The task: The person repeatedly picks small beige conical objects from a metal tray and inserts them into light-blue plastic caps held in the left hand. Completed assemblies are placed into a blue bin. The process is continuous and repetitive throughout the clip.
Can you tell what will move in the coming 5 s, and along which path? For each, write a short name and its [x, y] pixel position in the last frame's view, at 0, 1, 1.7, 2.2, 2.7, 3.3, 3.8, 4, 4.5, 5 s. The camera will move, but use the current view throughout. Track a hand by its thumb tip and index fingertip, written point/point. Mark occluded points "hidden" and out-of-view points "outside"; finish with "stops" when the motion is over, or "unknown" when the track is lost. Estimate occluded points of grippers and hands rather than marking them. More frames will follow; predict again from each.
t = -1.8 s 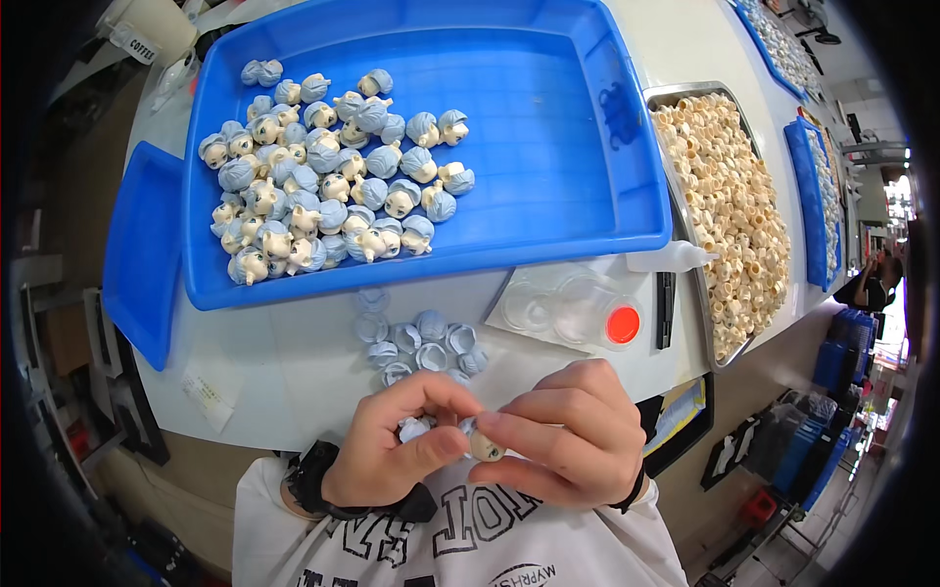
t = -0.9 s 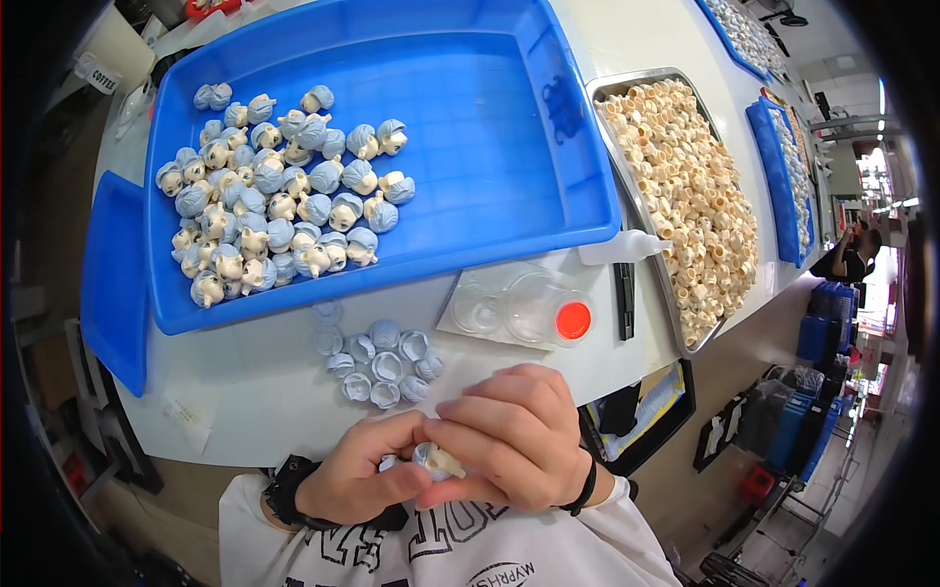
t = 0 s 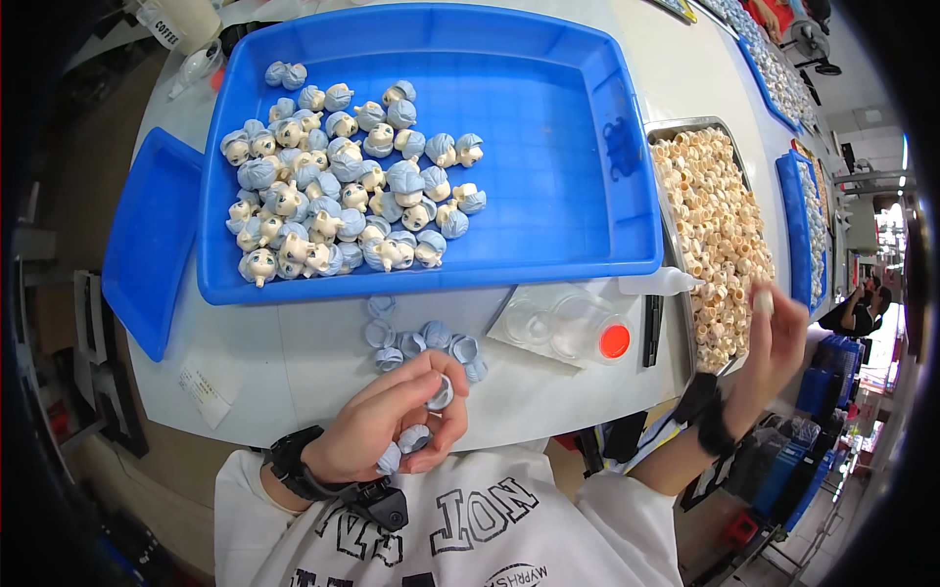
beige doll head: [762, 302] [669, 370] [618, 350] [621, 349] [636, 358] [501, 439] [458, 449] [461, 465] [418, 418] hidden
light-blue plastic cap: [439, 392] [390, 364] [395, 415] [424, 395] [449, 395] [474, 430] [446, 432] [436, 433] [412, 434] hidden
handful of light-blue caps: [402, 448] [373, 415] [385, 444] [398, 433] [406, 436] [414, 439] [410, 439] [403, 448] [386, 466] [337, 344]
left hand: [432, 373]/[463, 396] [357, 361]/[412, 323] [362, 406]/[414, 389] [396, 378]/[440, 370] [433, 411]/[462, 370] [469, 456]/[488, 403] [442, 452]/[462, 432] [448, 467]/[469, 450] [368, 418]/[421, 413] [276, 247]/[349, 258]
right hand: [760, 307]/[766, 295] [650, 390]/[684, 358] [619, 368]/[626, 339] [618, 364]/[630, 339] [624, 376]/[654, 350] [502, 455]/[522, 427] [454, 473]/[471, 417] [450, 487]/[477, 440] [491, 545]/[541, 496] unknown

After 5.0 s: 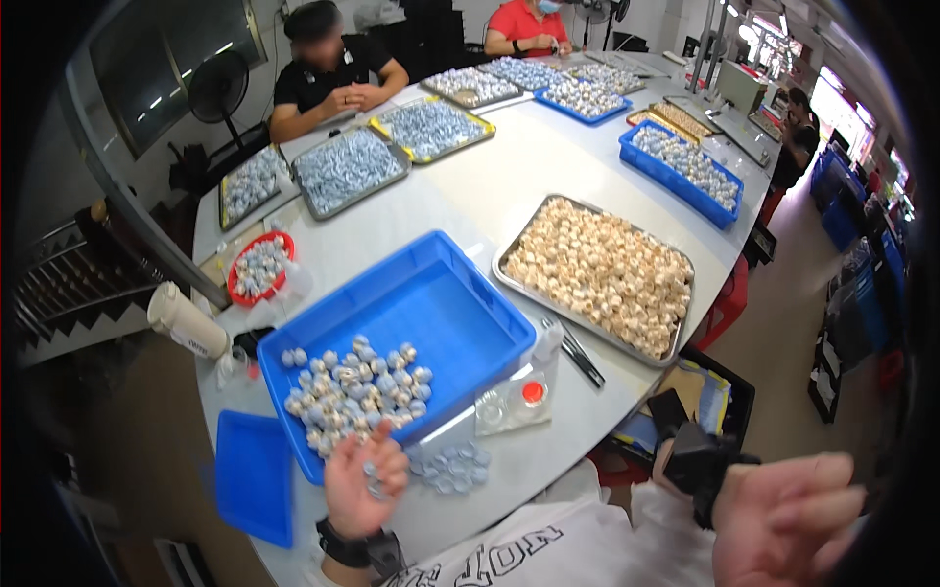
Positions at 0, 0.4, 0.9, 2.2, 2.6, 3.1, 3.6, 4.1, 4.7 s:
handful of light-blue caps: [372, 480] [360, 486] hidden [344, 545] [357, 520] [353, 502] [345, 503] [348, 504] [347, 514]
white glue bottle: [546, 345] [546, 345] [546, 345] [565, 354] [567, 411] stops
left hand: [320, 450]/[354, 439] [358, 459]/[376, 460] outside [335, 538]/[348, 538] [337, 506]/[364, 518] [332, 482]/[357, 496] [316, 481]/[347, 489] [321, 479]/[356, 500] [315, 492]/[356, 509]

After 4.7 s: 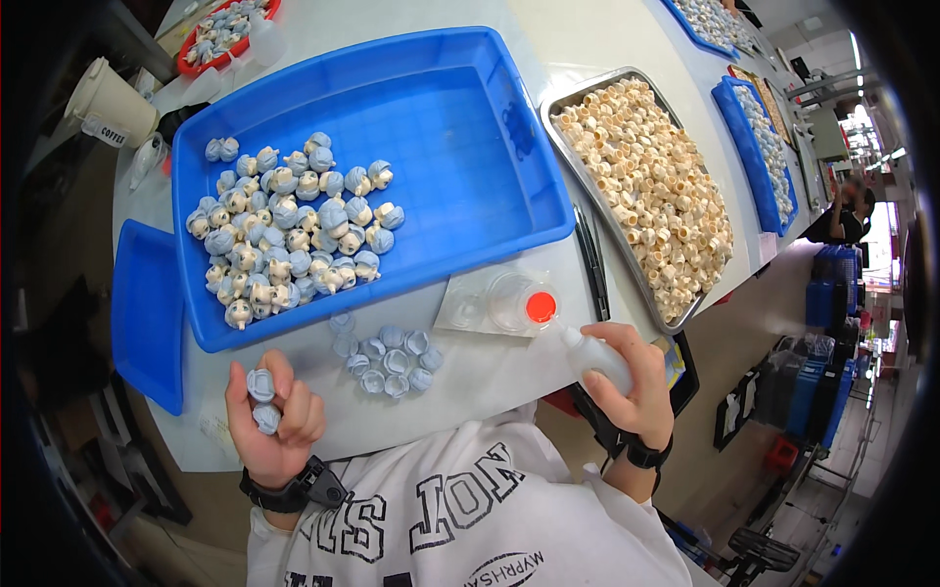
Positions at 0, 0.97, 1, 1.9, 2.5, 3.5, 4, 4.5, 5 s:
beige doll head: hidden hidden hidden hidden hidden [598, 335] [558, 317] stops
handful of light-blue caps: [263, 401] [308, 390] [308, 389] [310, 376] [312, 367] [317, 379] [308, 379] [307, 379] hidden
light-blue plastic cap: [260, 384] [308, 371] [308, 371] [322, 368] [309, 351] [335, 377] [325, 371] [325, 370] [351, 371]
white glue bottle: [598, 362] [594, 365] [593, 364] [602, 349] [568, 260] stops
left hand: [227, 356]/[277, 396] [288, 372]/[322, 349] [290, 373]/[322, 346] [327, 388]/[330, 341] [297, 355]/[311, 324] [330, 393]/[351, 355] [316, 381]/[339, 348] [312, 379]/[341, 349] [329, 370]/[365, 354]
right hand: [592, 377]/[590, 335] [589, 379]/[588, 338] [589, 380]/[588, 338] [598, 362]/[603, 318] [569, 281]/[572, 242] [585, 358]/[598, 320] [544, 338]/[563, 310] [541, 338]/[564, 312] [543, 340]/[567, 317]

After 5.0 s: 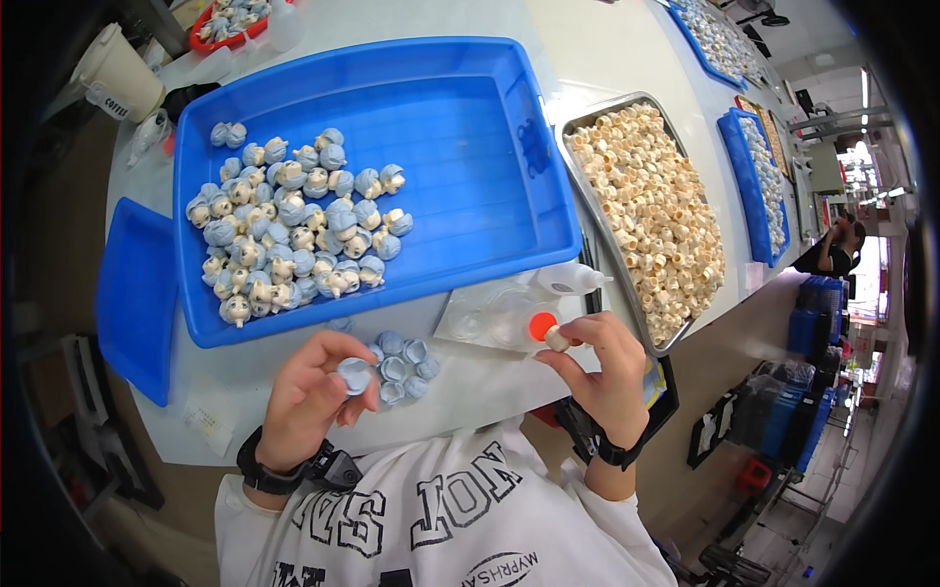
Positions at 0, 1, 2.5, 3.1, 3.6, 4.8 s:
beige doll head: [558, 338] [442, 428] hidden hidden hidden hidden
beige doll head: hidden hidden hidden hidden [737, 287] [572, 368]
light-blue plastic cap: [354, 376] [427, 429] hidden hidden hidden hidden
light-blue plastic cap: hidden hidden hidden [288, 380] [317, 394] [426, 409]
left hand: [334, 375]/[368, 358] [429, 401]/[431, 420] [239, 333]/[303, 358] [259, 380]/[293, 342] [324, 411]/[345, 396] [418, 429]/[445, 379]
right hand: [542, 355]/[568, 335] [438, 447]/[451, 415] [377, 475]/[370, 375] [694, 190]/[700, 186] [728, 283]/[741, 265] [559, 389]/[579, 359]

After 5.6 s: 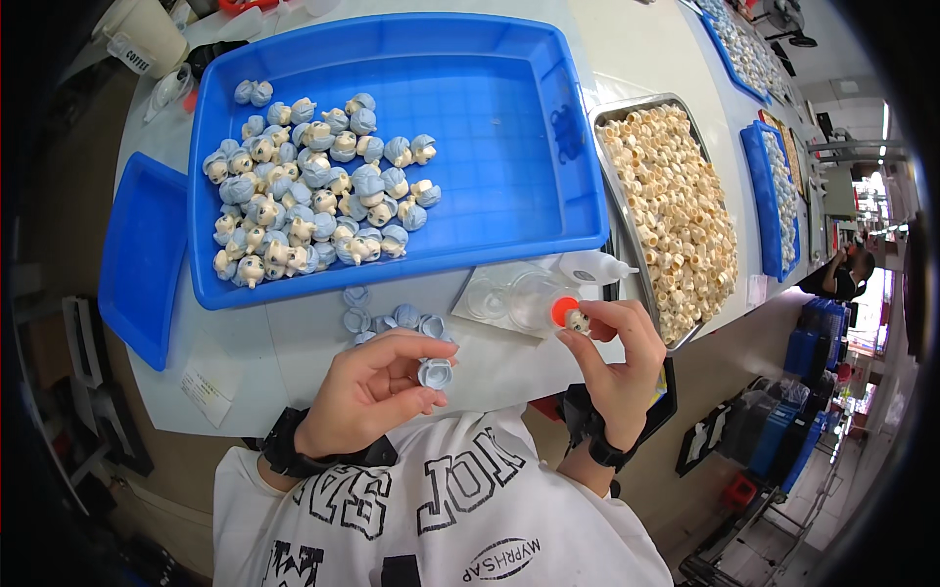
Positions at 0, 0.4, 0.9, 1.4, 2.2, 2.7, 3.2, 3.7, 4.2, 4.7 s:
beige doll head: [577, 320] [577, 321] [580, 326] [494, 404] [466, 384] [463, 402] [260, 182] hidden hidden hidden
light-blue plastic cap: [435, 374] [424, 381] [438, 370] [453, 377] [453, 391] [458, 411] hidden hidden hidden hidden
pile of light-blue caps: [402, 326] [402, 326] [402, 326] [402, 326] [402, 326] [402, 326] [402, 326] [400, 344] [403, 343] [367, 365]
left hand: [423, 398]/[447, 345] [414, 389]/[445, 357] [419, 377]/[445, 348] [438, 391]/[458, 355] [440, 369]/[449, 314] [447, 417]/[460, 347] [225, 308]/[250, 237] [395, 392]/[382, 304] [392, 379]/[380, 306] [365, 414]/[348, 331]
right hand: [566, 335]/[588, 310] [566, 334]/[588, 312] [571, 341]/[593, 322] [490, 419]/[505, 386] [435, 411]/[460, 353] [435, 425]/[457, 378] [445, 399]/[448, 327] [441, 378]/[443, 312] [435, 374]/[438, 312] [417, 385]/[402, 337]

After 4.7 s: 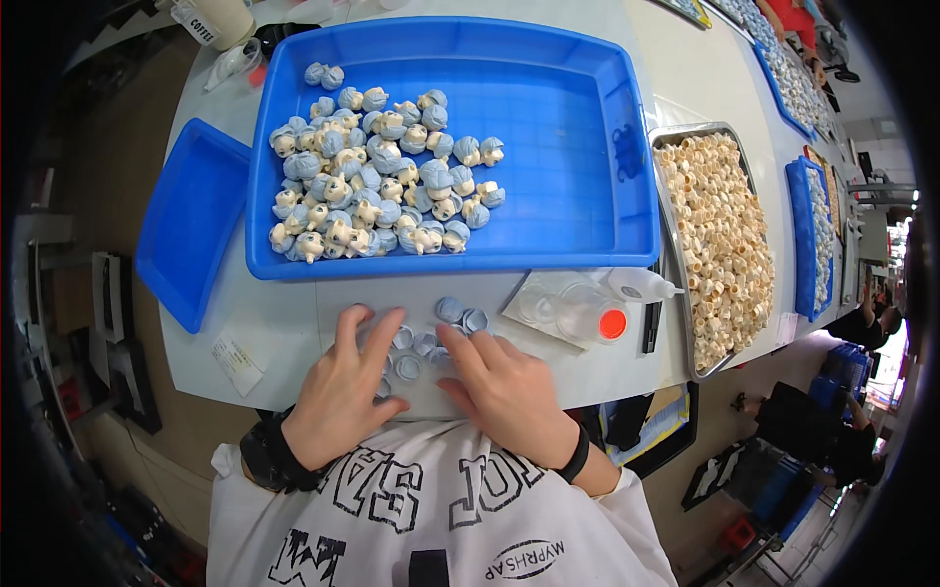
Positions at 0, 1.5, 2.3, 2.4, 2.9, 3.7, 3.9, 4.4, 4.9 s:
pile of light-blue caps: [411, 354] [372, 356] [359, 457] [370, 460] [361, 462] [366, 407] [381, 391] [419, 350] [353, 387]
left hand: [400, 402]/[397, 318] [383, 346]/[388, 323] [371, 395]/[402, 392] [369, 385]/[418, 399] [333, 397]/[388, 420] [413, 397]/[358, 388] [453, 395]/[413, 390] [468, 363]/[428, 351] [374, 408]/[396, 382]
right hand: [457, 380]/[450, 330] [432, 388]/[435, 340] [395, 434]/[377, 428] [403, 437]/[386, 422] [415, 519]/[428, 465] [409, 498]/[400, 437] [404, 498]/[409, 445] [410, 487]/[427, 415] [421, 485]/[406, 427]

